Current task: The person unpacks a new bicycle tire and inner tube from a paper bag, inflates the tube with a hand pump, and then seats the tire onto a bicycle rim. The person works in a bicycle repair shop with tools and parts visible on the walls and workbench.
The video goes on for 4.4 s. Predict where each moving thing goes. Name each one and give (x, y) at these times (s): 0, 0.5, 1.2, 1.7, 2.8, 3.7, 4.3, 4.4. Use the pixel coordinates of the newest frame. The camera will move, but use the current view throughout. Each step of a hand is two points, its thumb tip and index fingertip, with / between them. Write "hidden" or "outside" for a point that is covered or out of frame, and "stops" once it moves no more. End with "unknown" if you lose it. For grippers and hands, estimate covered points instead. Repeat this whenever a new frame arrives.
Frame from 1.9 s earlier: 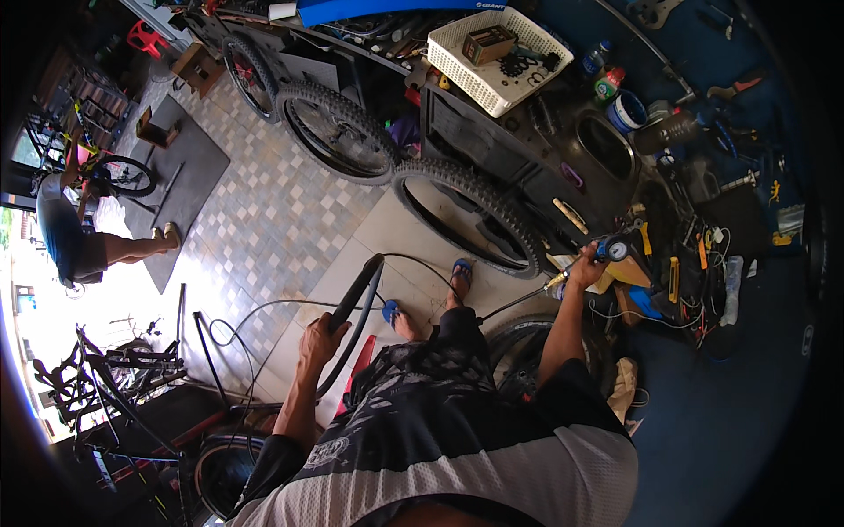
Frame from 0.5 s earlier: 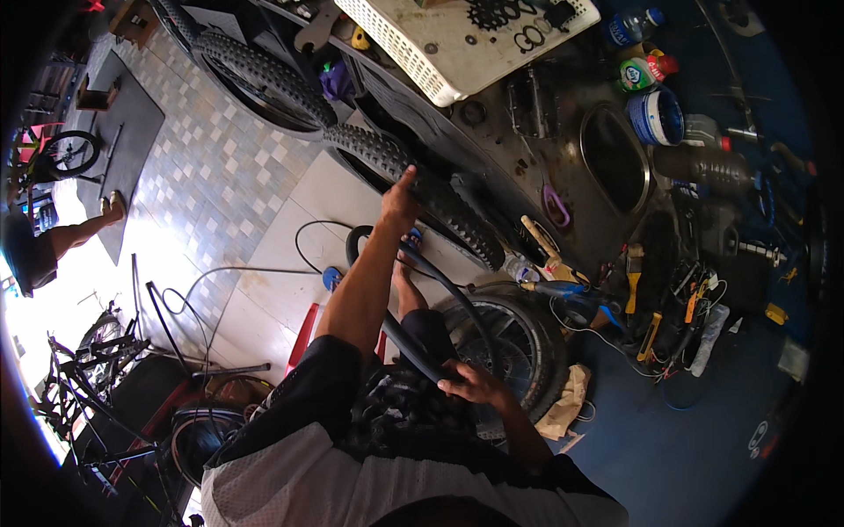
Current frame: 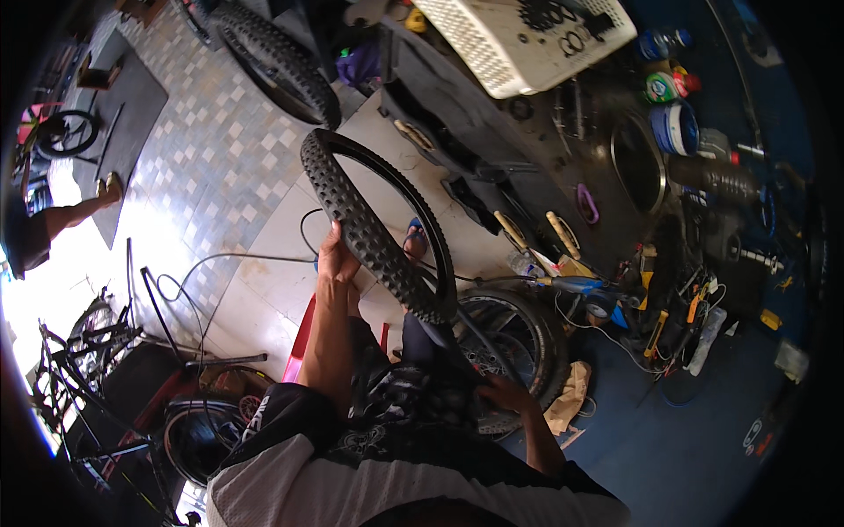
knobby black bicycle tire: (378, 224) (288, 223) (297, 248) (302, 263) (259, 276) (260, 282) (244, 298) (244, 299)
black inflated inner tube: (455, 340) (459, 323) (369, 256) (309, 257) (281, 253) (238, 252) (240, 266) (240, 266)
left hand: (333, 221)/(355, 207) (285, 233)/(291, 220) (330, 304)/(338, 286) (285, 283)/(309, 270) (269, 340)/(284, 302) (294, 380)/(316, 327) (230, 333)/(244, 301) (231, 335)/(243, 303)
right hand: (478, 392)/(475, 385) (495, 375)/(497, 369) (366, 271)/(374, 266) (290, 277)/(302, 270) (285, 273)/(296, 277) (244, 298)/(257, 286) (263, 355)/(273, 328) (265, 356)/(275, 328)

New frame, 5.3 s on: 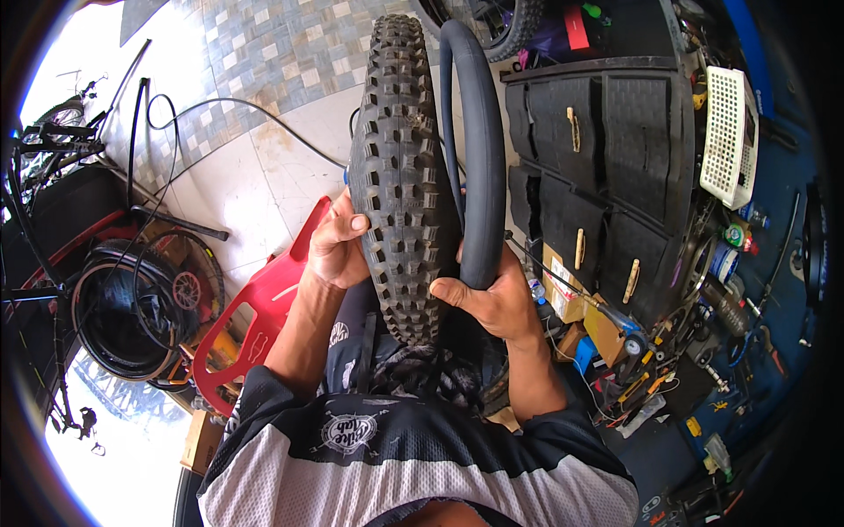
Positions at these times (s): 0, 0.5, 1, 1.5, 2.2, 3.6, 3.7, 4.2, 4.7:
knobby black bicycle tire: (400, 182) (397, 183) (427, 179) (444, 167) (415, 165) (441, 167) (441, 166) (435, 147) (446, 140)
black inflated inner tube: (476, 155) (479, 149) (502, 111) (532, 114) (513, 121) (520, 126) (517, 116) (525, 118) (549, 115)
left hand: (358, 222)/(392, 168) (360, 241)/(398, 188) (384, 300)/(426, 258) (389, 317)/(436, 260) (348, 145)/(402, 144) (394, 235)/(424, 180) (392, 243)/(424, 190) unknown
right hand: (429, 285)/(462, 257) (447, 294)/(459, 255) (474, 136)/(466, 135) (487, 179)/(492, 158) (447, 245)/(477, 219) (497, 154)/(496, 150) (493, 133)/(490, 131) (476, 162)/(495, 159) (490, 183)/(511, 176)

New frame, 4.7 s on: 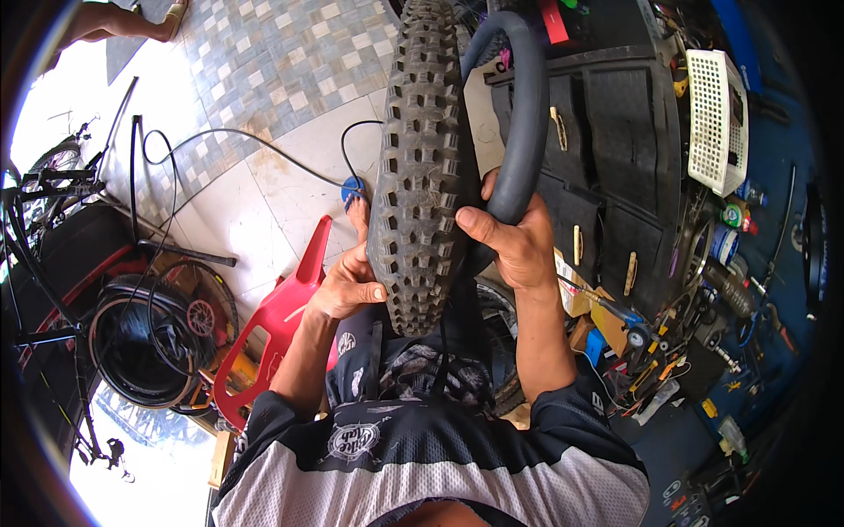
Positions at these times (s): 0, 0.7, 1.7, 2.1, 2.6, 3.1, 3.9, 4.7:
knobby black bicycle tire: (422, 169) (418, 169) (415, 155) (411, 156) (427, 185) (430, 176) (406, 184) (406, 197)
black inflated inner tube: (517, 134) (505, 132) (487, 193) (474, 183) (496, 143) (510, 150) (468, 173) (460, 184)
left hand: (385, 296)/(404, 244) (378, 279)/(404, 236) (361, 161)/(409, 145) (357, 186)/(409, 166) (377, 244)/(415, 213) (372, 268)/(402, 225) (373, 211)/(394, 166) (373, 213)/(395, 177)
right hand: (463, 211)/(486, 198) (463, 225)/(484, 216) (463, 290)/(476, 272) (459, 291)/(461, 273) (469, 169)/(466, 169) (467, 209)/(483, 196) (445, 306)/(460, 283) (444, 314)/(458, 292)

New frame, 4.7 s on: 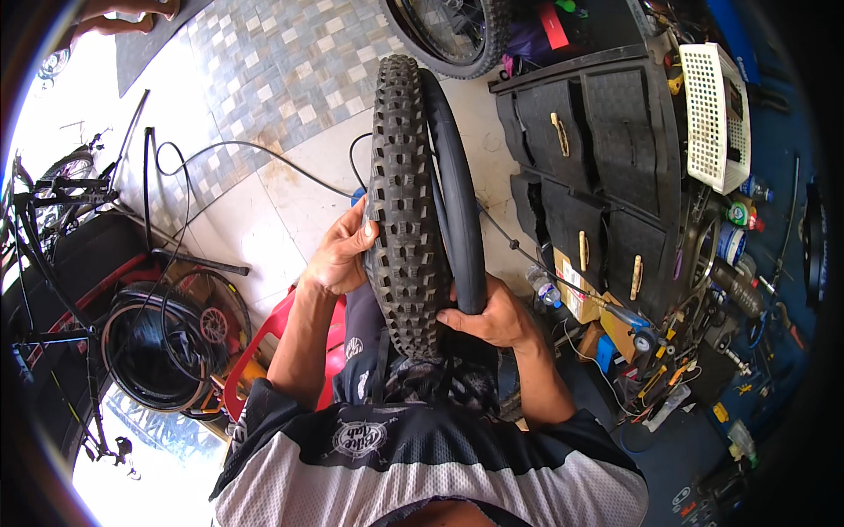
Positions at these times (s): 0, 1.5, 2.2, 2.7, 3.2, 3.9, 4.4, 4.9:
knobby black bicycle tire: (404, 207) (409, 212) (422, 195) (427, 177) (403, 191) (389, 203) (413, 210) (424, 202)
black inflated inner tube: (456, 192) (477, 184) (484, 148) (507, 155) (476, 188) (456, 178) (468, 143) (487, 165)
left hand: (371, 223)/(393, 187) (387, 279)/(410, 232) (375, 256)/(422, 244) (394, 160)/(417, 154) (367, 193)/(398, 183) (361, 250)/(389, 209) (385, 323)/(420, 283) (342, 132)/(420, 144)
right hand: (442, 319)/(456, 298) (468, 236)/(458, 230) (444, 222)/(454, 216) (454, 303)/(475, 284) (442, 309)/(462, 295) (461, 281)/(462, 277) (441, 176)/(433, 177) (443, 318)/(457, 295)

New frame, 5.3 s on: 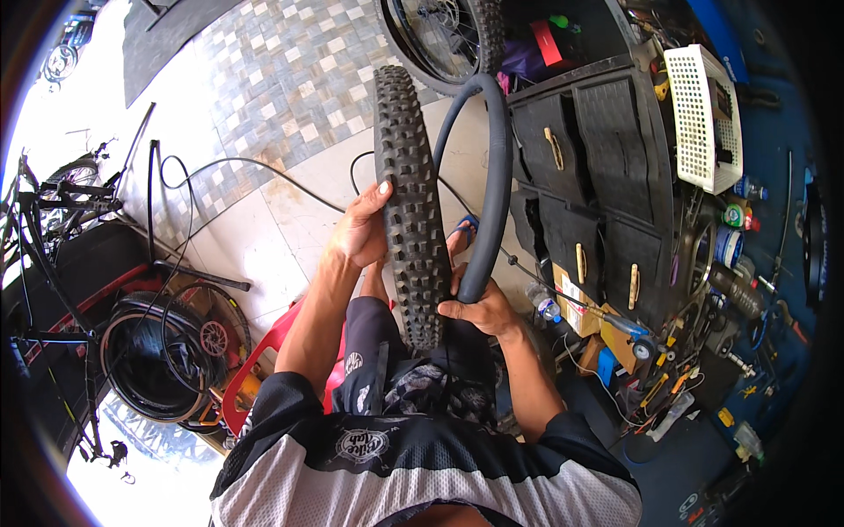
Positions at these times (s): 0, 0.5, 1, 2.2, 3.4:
knobby black bicycle tire: (411, 208) (375, 207) (381, 203) (342, 218) (317, 241)
black inflated inner tube: (481, 187) (427, 196) (434, 197) (399, 204) (340, 211)
left hand: (378, 181)/(409, 175) (344, 203)/(362, 208) (347, 210)/(376, 208) (280, 235)/(298, 237) (287, 252)/(310, 239)
right hand: (440, 311)/(455, 292) (399, 273)/(409, 266) (423, 250)/(432, 236) (378, 242)/(384, 236) (344, 234)/(341, 246)

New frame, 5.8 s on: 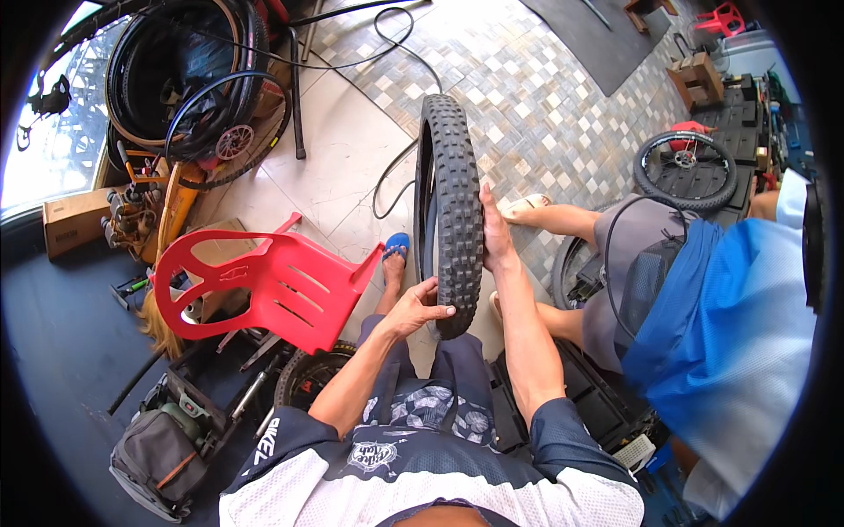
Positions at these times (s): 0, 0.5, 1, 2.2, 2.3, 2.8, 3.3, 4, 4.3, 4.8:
knobby black bicycle tire: (450, 217) (416, 230) (413, 234) (436, 229) (429, 217) (410, 221) (413, 223) (421, 243) (418, 242) (432, 249)
black inflated inner tube: (429, 217) (431, 217) (428, 221) (455, 196) (448, 192) (427, 211) (431, 211) (441, 226) (431, 244) hidden
left hand: (453, 313)/(457, 282) (386, 192)/(410, 200) (386, 210)/(405, 220) (442, 283)/(436, 262) (430, 286)/(430, 266) (390, 226)/(402, 233) (391, 227)/(403, 230) (412, 227)/(419, 237) (412, 212)/(418, 218) (436, 234)/(434, 238)
right hand: (489, 190)/(450, 202) (431, 264)/(412, 275) (419, 207)/(413, 210) (467, 210)/(442, 219) (456, 217)/(436, 224) (420, 251)/(414, 254) (432, 248)/(405, 260) (439, 225)/(443, 219) (428, 267)/(430, 256) (450, 235)/(418, 242)

